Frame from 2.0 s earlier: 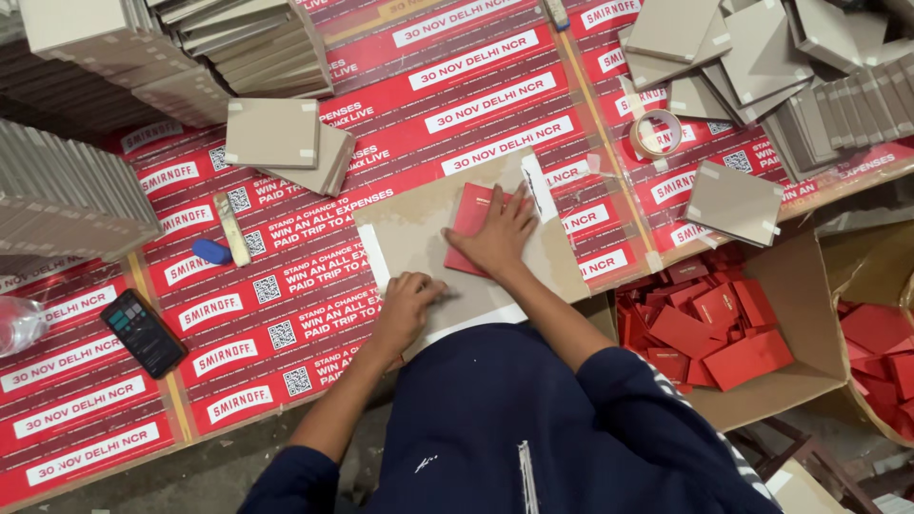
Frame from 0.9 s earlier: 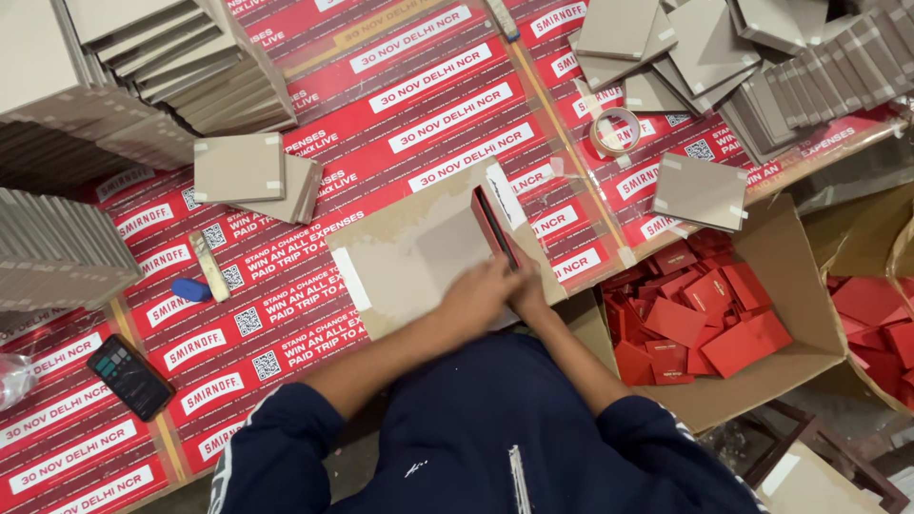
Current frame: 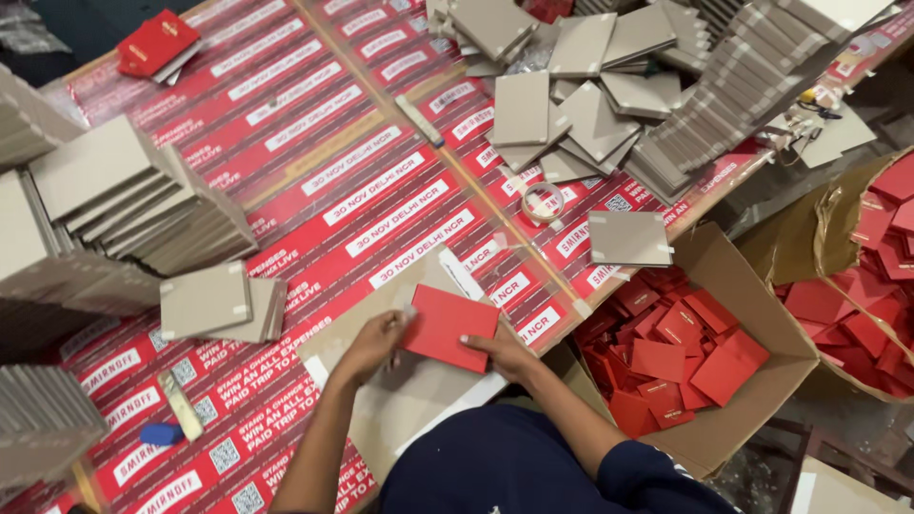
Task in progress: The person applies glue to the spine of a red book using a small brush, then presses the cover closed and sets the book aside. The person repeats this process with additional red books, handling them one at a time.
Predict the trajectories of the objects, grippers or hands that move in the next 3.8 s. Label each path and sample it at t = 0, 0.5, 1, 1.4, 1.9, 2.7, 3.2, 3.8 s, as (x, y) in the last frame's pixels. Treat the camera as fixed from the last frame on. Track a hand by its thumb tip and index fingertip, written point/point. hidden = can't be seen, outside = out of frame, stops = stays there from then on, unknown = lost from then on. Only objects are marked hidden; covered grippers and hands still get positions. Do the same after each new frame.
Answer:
red book-like box with gold lettering: (450, 327) (437, 340) (396, 327) (424, 334) (427, 335) (452, 346) (707, 326) hidden
flat metal blade tool with taped handle: (401, 326) (408, 354) (398, 347) (346, 372) (416, 370) (339, 364) (375, 384) (394, 346)
left hand: (412, 321)/(412, 327) (416, 359)/(418, 331) (409, 337)/(402, 308) (363, 351)/(354, 335) (442, 358)/(421, 331) (344, 362)/(337, 342) (380, 382)/(372, 366) (408, 359)/(389, 338)
right hand: (465, 338)/(462, 315) (445, 351)/(441, 316) (420, 334)/(422, 318) (438, 303)/(426, 299) (461, 385)/(443, 332) (478, 345)/(492, 305) (679, 351)/(668, 353) (493, 313)/(495, 310)

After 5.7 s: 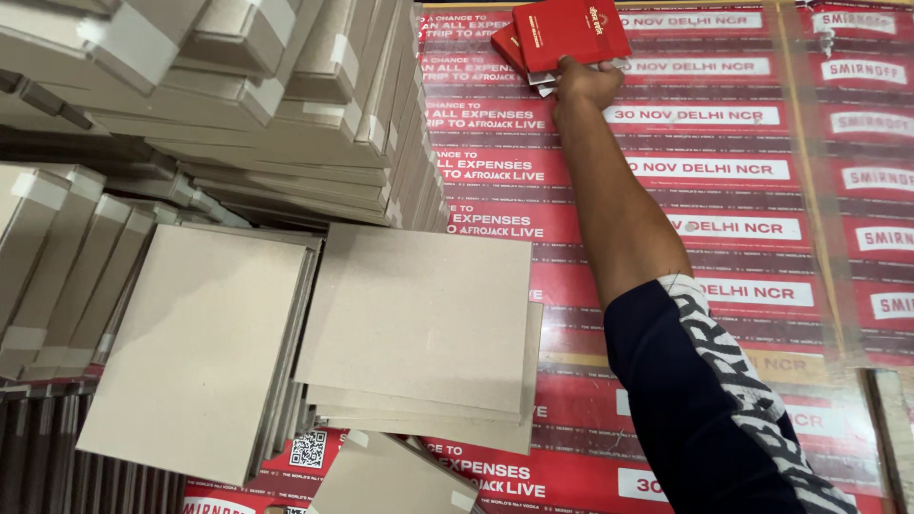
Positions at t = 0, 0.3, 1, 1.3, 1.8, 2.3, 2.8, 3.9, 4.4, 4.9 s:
red book-like box with gold lettering: (571, 33) (605, 65) outside outside outside outside outside outside outside outside
right hand: (559, 52)/(601, 52) (609, 70)/(652, 68) outside outside outside outside outside outside outside outside

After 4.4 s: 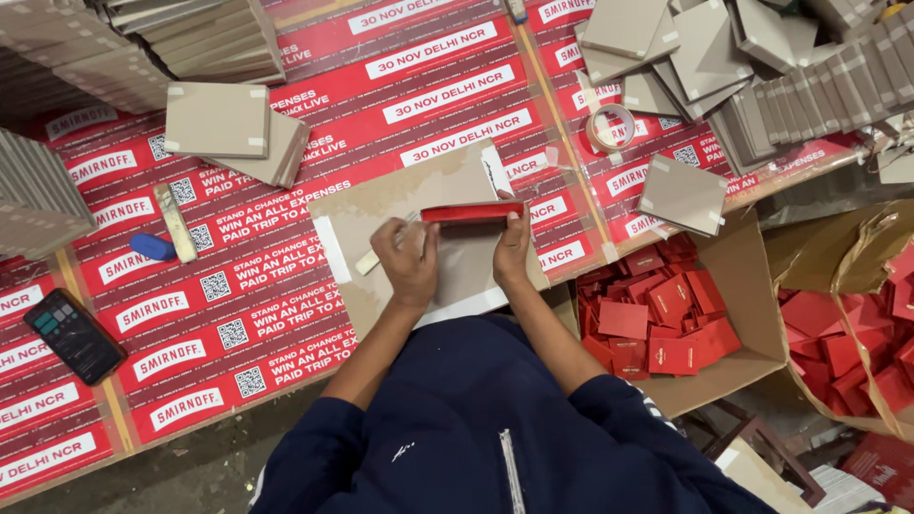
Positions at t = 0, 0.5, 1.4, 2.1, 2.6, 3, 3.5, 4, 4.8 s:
red book-like box with gold lettering: (471, 214) (472, 209) (468, 215) (457, 207) (472, 204) (457, 196) (458, 193) (440, 196) (442, 232)
left hand: (433, 227)/(421, 222) (435, 226)/(437, 215) (435, 227)/(436, 213) (450, 222)/(445, 219) (449, 211)/(424, 210) (449, 208)/(447, 201) (420, 189)/(429, 179) (432, 196)/(382, 176) (440, 210)/(448, 203)
right hand: (515, 210)/(501, 190) (501, 217)/(520, 206) (495, 212)/(498, 208) (463, 218)/(466, 209) (516, 207)/(517, 195) (470, 209)/(465, 192) (504, 208)/(504, 196) (468, 227)/(471, 218) (468, 224)/(461, 199)

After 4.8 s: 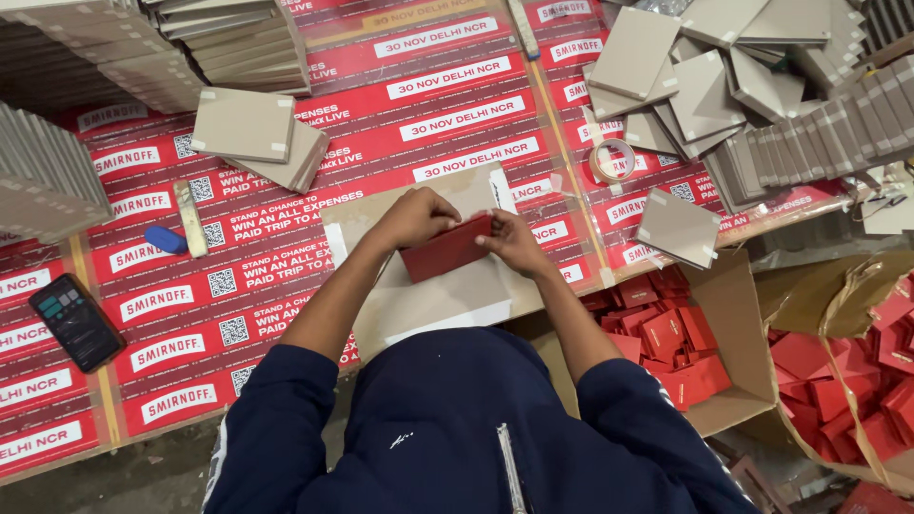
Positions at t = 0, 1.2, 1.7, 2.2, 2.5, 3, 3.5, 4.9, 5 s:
left hand: (448, 225)/(457, 220) (446, 251)/(407, 221) (405, 248)/(373, 239) (415, 253)/(420, 243) (414, 248)/(418, 236) (420, 248)/(412, 241) (426, 257)/(414, 255) (395, 264)/(386, 211) (399, 265)/(399, 227)
right hand: (474, 241)/(469, 217) (462, 252)/(478, 238) (481, 245)/(486, 232) (474, 248)/(482, 241) (476, 233)/(480, 229) (476, 239)/(487, 238) (495, 237)/(498, 230) (494, 219)/(489, 219) (493, 220)/(475, 218)

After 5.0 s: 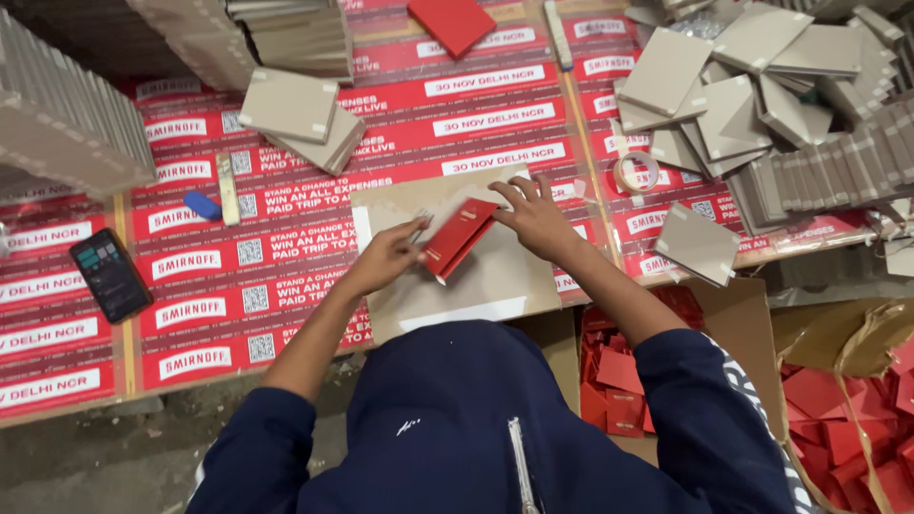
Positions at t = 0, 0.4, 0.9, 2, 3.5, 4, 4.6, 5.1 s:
red book-like box with gold lettering: (458, 237) (452, 247) (451, 254) (419, 281) (473, 253) (462, 281) (462, 252) (499, 269)
left hand: (420, 255)/(424, 218) (405, 260)/(419, 249) (414, 272)/(423, 261) (381, 270)/(387, 252) (421, 245)/(396, 184) (445, 276)/(446, 230) (413, 230)/(413, 219) (460, 296)/(421, 269)
right hand: (516, 220)/(498, 216) (487, 237)/(493, 231) (483, 247)/(495, 239) (446, 299)/(453, 288) (542, 287)/(539, 242) (485, 296)/(478, 276) (522, 245)/(494, 234) (583, 247)/(512, 222)

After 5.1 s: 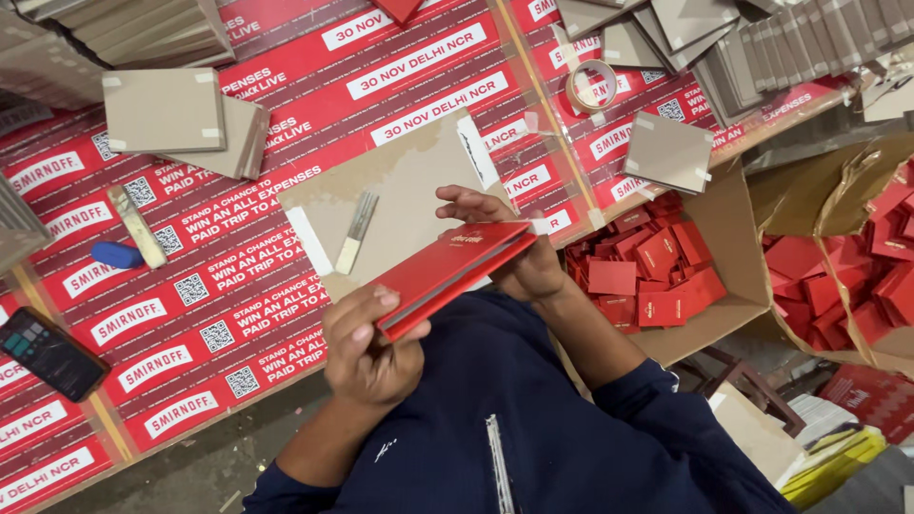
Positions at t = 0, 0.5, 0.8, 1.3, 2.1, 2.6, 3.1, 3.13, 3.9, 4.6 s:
red book-like box with gold lettering: (454, 274) (433, 290) (430, 289) (431, 297) (417, 223) (436, 207) (429, 207) (428, 209) (420, 219) (416, 220)
left hand: (419, 314)/(360, 320) (385, 323)/(318, 325) (378, 320)/(314, 318) (389, 341)/(315, 333) (373, 214)/(330, 177) (401, 186)/(378, 154) (407, 193)/(385, 155) (409, 196)/(389, 157) (408, 210)/(399, 183) (406, 211)/(396, 184)
right hand: (541, 223)/(458, 203) (534, 249)/(453, 227) (539, 252)/(453, 229) (543, 259)/(455, 254) (499, 237)/(504, 211) (508, 217)/(498, 212) (490, 228)/(481, 218) (490, 230)/(481, 221) (477, 236)/(472, 231) (473, 242)/(468, 236)

